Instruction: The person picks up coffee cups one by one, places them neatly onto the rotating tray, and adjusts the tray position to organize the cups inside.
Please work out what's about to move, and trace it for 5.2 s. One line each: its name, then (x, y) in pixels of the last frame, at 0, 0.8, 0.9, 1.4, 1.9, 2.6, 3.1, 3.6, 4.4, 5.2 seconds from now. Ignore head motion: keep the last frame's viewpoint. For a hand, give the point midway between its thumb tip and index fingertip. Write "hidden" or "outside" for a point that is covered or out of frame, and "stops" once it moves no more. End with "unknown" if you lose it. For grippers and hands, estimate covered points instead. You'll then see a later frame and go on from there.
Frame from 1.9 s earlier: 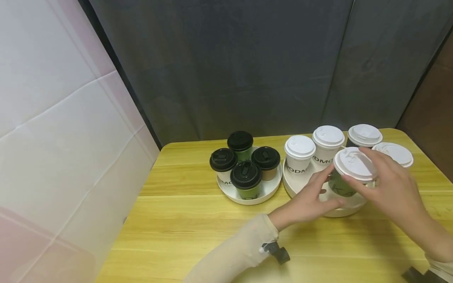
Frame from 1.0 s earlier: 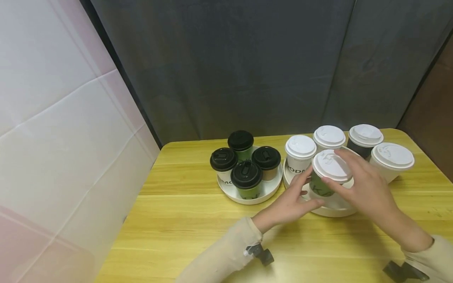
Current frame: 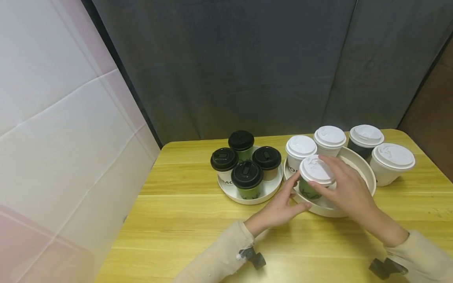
green cup with white lid: (315, 177) (310, 178) (310, 178) (308, 178) (308, 179) (309, 179) (309, 179) (309, 179) (304, 173) (301, 170)
white cup with white lid: (300, 153) (300, 153) (300, 153) (300, 153) (300, 153) (300, 153) (300, 153) (300, 151) (304, 147) (307, 144)
white cup with white lid: (328, 143) (328, 143) (328, 143) (328, 143) (328, 143) (328, 143) (328, 143) (329, 144) (336, 145) (340, 147)
left hand: (295, 185) (291, 186) (291, 186) (289, 187) (287, 188) (297, 210) (307, 224) unknown
right hand: (304, 170) (299, 172) (298, 172) (297, 173) (297, 173) (340, 187) (349, 200) (350, 203) (343, 211) (336, 214)

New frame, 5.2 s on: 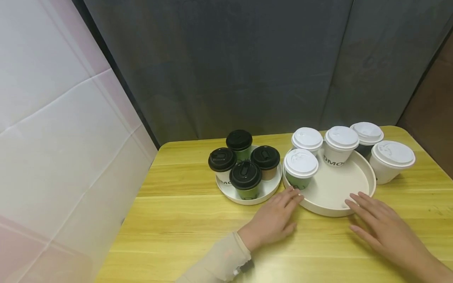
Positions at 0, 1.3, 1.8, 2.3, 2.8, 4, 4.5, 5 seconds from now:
left hand: (289, 208) (323, 206) (340, 195) (353, 180) (363, 167) (365, 160) (369, 156) (368, 158)
right hand: (336, 213) (355, 183) (369, 161) (372, 152) (374, 150) (388, 139) (385, 137) (379, 138)

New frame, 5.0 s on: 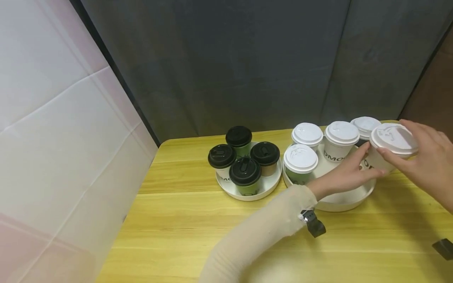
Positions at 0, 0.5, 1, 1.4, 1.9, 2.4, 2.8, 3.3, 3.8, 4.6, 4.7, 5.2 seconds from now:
white cup with white lid: (387, 149) (379, 152) (369, 158) (362, 165) (351, 173) (342, 176) (337, 179) (334, 181) stops
left hand: (368, 153) (360, 156) (352, 164) (344, 174) (333, 184) (323, 188) (318, 191) (316, 193) (314, 195) (312, 195) (310, 196) (304, 205)
right hand: (379, 133) (369, 136) (360, 144) (352, 154) (339, 165) (330, 170) (325, 173) (321, 176) (318, 178) (318, 176) (323, 173) (353, 175)

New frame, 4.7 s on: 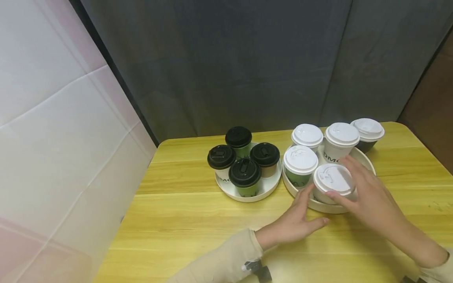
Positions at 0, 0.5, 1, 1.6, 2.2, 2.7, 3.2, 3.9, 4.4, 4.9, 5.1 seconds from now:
green cup with white lid: (299, 166) (299, 166) (299, 166) (300, 166) (298, 162) (297, 158) (297, 153) (297, 149) stops
white cup with white lid: (332, 184) (333, 184) (333, 184) (332, 184) (325, 182) (319, 180) (315, 179) (310, 176) (307, 173) stops
white cup with white lid: (307, 140) (307, 140) (307, 140) (307, 140) (312, 139) (316, 139) (320, 139) (324, 139) stops
white cup with white lid: (340, 143) (340, 143) (340, 143) (341, 143) (344, 145) (347, 147) (351, 149) (355, 153) stops
left hand: (310, 197) (304, 207) (306, 217) (304, 218) (297, 213) (290, 207) (284, 202) (277, 195) (276, 193) (282, 204) (294, 214)
right hand: (323, 175) (354, 176) (354, 191) (356, 193) (352, 202) (346, 210) (338, 214) (330, 219) (327, 219) (335, 202) (344, 183)

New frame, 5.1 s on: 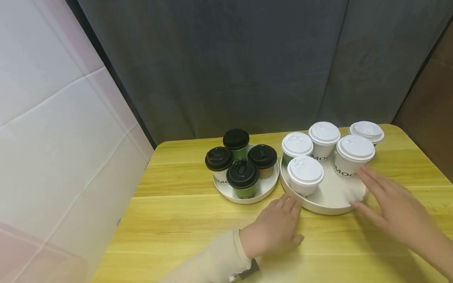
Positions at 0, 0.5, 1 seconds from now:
left hand: (292, 216) (330, 197) (343, 162)
right hand: (342, 185) (359, 136) (356, 118)

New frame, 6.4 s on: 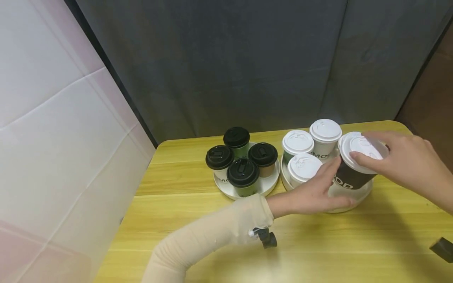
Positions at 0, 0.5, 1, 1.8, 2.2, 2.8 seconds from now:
black cup with white lid: hidden (352, 174) (349, 179) (345, 182) stops

